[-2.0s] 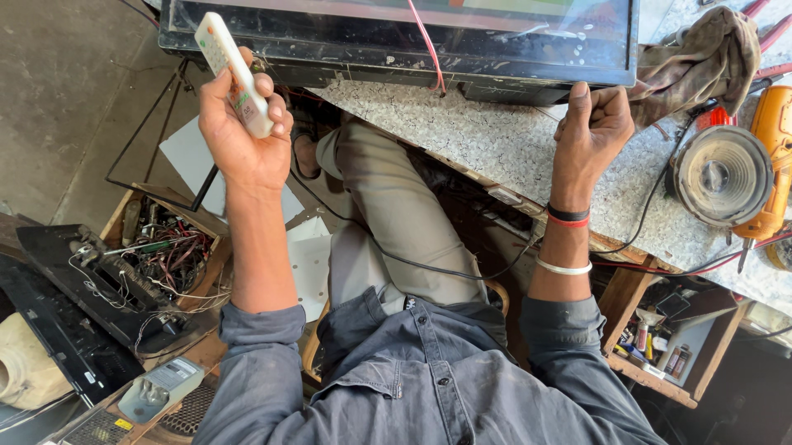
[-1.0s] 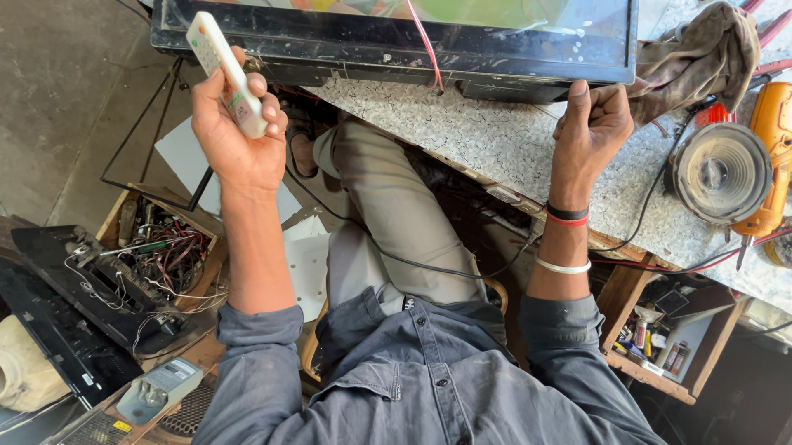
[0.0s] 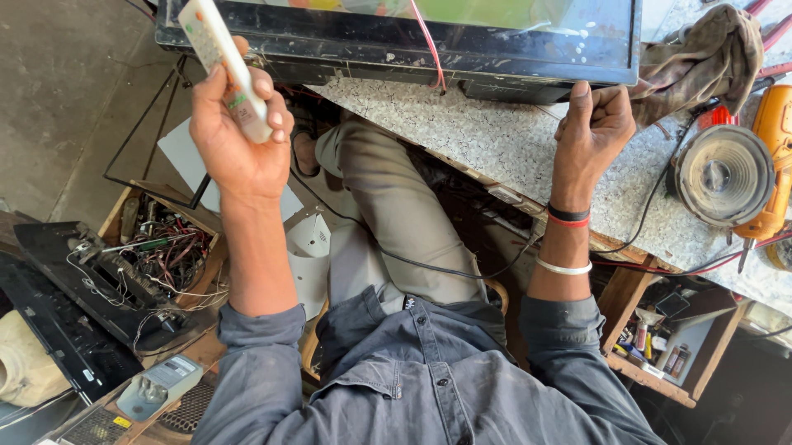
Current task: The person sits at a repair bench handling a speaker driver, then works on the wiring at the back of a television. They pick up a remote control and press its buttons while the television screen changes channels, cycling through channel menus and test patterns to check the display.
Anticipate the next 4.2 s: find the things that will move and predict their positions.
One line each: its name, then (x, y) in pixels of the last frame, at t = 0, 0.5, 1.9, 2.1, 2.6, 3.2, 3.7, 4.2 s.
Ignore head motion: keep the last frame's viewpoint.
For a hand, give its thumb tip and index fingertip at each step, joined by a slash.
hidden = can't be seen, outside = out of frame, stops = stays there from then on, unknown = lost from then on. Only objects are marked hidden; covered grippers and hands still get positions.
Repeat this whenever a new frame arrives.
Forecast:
white remote control: (226, 68) (237, 65) (236, 74) (237, 72) (244, 70) (252, 70) stops
left hand: (212, 68)/(239, 47) (223, 61)/(249, 40) (221, 70)/(247, 52) (223, 69)/(247, 51) (227, 65)/(255, 50) (239, 66)/(264, 48) stops

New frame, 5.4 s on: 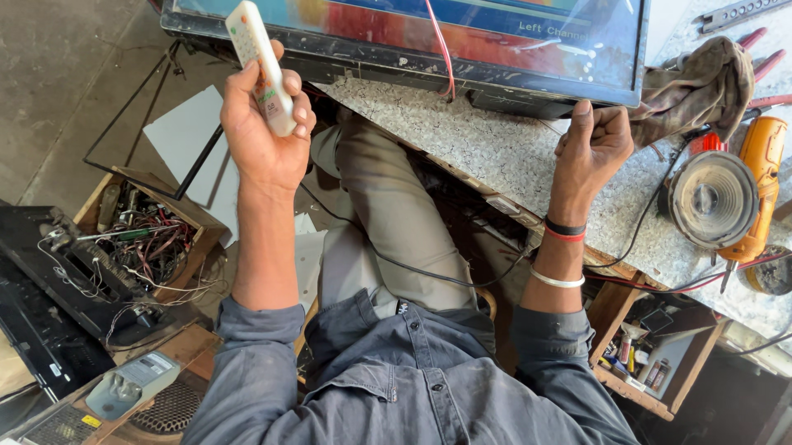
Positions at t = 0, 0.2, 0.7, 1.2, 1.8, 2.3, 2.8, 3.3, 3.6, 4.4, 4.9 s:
white remote control: (261, 69) (261, 69) (262, 66) (267, 66) (314, 70) (481, 106) (476, 114) (471, 119) (475, 112) (462, 136) (465, 136)
left hand: (248, 64)/(276, 49) (246, 64)/(274, 48) (249, 64)/(276, 45) (254, 64)/(279, 46) (304, 66)/(333, 51) (476, 115)/(484, 99) (469, 126)/(476, 103) (468, 131)/(470, 106) (468, 137)/(459, 86) (436, 137)/(453, 127) (438, 142)/(455, 128)
right hand: (586, 100)/(585, 131) (587, 100)/(585, 131) (585, 103)/(583, 130) (582, 99)/(579, 127) (546, 105)/(552, 128) (479, 122)/(469, 88) (475, 129)/(465, 110) (470, 131)/(460, 117) (475, 126)/(463, 113) (464, 142)/(452, 129) (466, 141)/(454, 126)

